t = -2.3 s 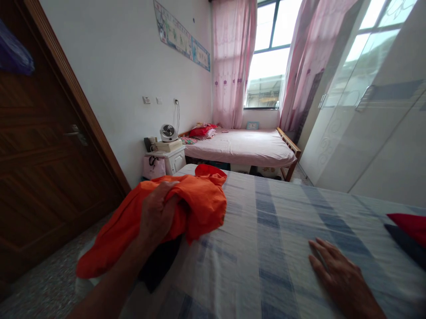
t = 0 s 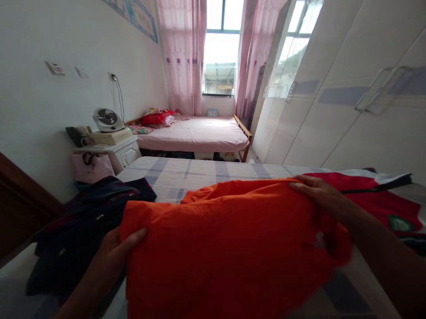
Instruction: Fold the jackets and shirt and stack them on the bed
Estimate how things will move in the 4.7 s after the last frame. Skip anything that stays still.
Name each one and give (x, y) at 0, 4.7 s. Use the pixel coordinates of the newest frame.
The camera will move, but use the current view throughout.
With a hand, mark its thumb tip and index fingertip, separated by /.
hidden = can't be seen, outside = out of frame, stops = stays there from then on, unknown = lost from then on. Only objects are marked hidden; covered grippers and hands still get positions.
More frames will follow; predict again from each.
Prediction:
orange jacket: (230, 248) (231, 197)
left hand: (146, 230)/(148, 227) (178, 206)/(177, 206)
right hand: (290, 187)/(281, 186) (279, 200)/(274, 198)

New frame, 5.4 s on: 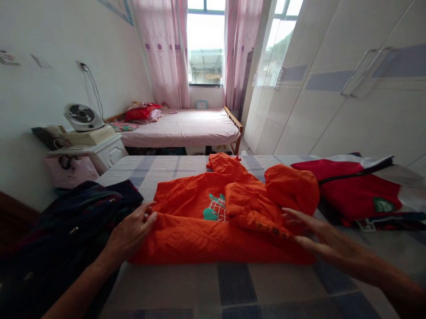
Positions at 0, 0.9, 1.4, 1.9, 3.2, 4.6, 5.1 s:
orange jacket: (223, 217) (228, 218) (221, 215) (221, 218) (230, 219) (232, 216) (226, 221)
left hand: (156, 211)/(155, 204) (179, 216)/(181, 202) unknown
right hand: (293, 234)/(280, 211) (254, 223)/(253, 208) (268, 192)/(266, 195) (263, 197)/(261, 193) (254, 232)/(248, 210) (275, 215)/(274, 192) (272, 224)/(262, 223)

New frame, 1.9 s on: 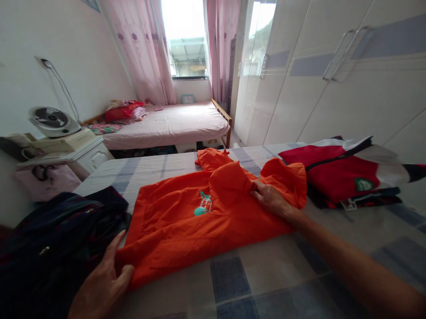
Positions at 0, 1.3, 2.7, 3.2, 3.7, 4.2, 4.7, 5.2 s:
orange jacket: (212, 214) (221, 215) (221, 213) (215, 218) (215, 210) (217, 217) stops
left hand: (126, 255)/(122, 230) (227, 175)/(238, 166) (199, 207)/(205, 206) (175, 259)/(187, 250) (181, 240)/(185, 219) (158, 188)/(164, 174) (153, 182)/(157, 184) (141, 219)/(148, 219)
right hand: (253, 189)/(250, 184) (245, 225)/(239, 203) (265, 205)/(262, 183) (262, 215)/(252, 215) (233, 234)/(226, 212) (234, 165)/(235, 162) (238, 161)/(234, 161) (258, 197)/(253, 194)

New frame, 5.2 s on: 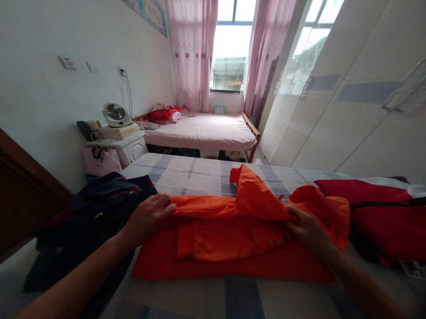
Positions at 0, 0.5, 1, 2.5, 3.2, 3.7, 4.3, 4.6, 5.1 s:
orange jacket: (236, 232) (236, 234) (238, 233) (237, 237) (239, 236) (247, 234) (243, 234) (237, 232) (231, 235)
left hand: (169, 212)/(174, 213) (182, 219)/(187, 208) (172, 224)/(175, 229) (199, 211)/(198, 202) (189, 201)/(193, 194) (215, 168)/(224, 161) (201, 205)/(211, 201) (183, 221)/(175, 200) (206, 242)/(210, 220)
right hand: (286, 224)/(280, 219) (282, 195)/(274, 204) (260, 185)/(256, 185) (276, 203)/(268, 199) (259, 191)/(253, 183) unknown

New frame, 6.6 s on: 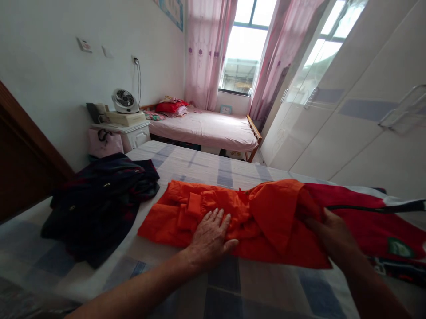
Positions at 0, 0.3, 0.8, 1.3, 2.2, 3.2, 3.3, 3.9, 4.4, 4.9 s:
orange jacket: (236, 222) (236, 214) (203, 216) (211, 214) (220, 212) (218, 213) (217, 214) (217, 213) (217, 210) (222, 213)
left hand: (238, 241)/(231, 216) (256, 252)/(254, 225) (177, 255)/(181, 249) (189, 197)/(190, 194) (211, 196)/(217, 187) (205, 162)/(204, 163) (205, 164)/(208, 161) (212, 165)/(221, 162) (236, 171)/(234, 171) (221, 190)/(226, 178)
right hand: (299, 214)/(297, 209) (271, 194)/(272, 185) (179, 187)/(175, 191) (237, 187)/(237, 195) (232, 203)/(235, 193) (232, 203)/(235, 193) (232, 203)/(234, 192) (232, 203)/(234, 193) (232, 203)/(234, 193) (238, 200)/(240, 184)

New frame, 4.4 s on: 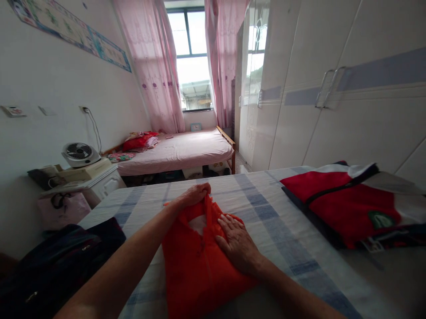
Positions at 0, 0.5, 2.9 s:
orange jacket: (203, 253) (204, 260) (355, 187)
left hand: (212, 194)/(211, 195) (195, 232)/(198, 212) (171, 283)/(182, 271)
right hand: (217, 236)/(218, 220) (221, 232)/(218, 211) (302, 226)/(300, 223)

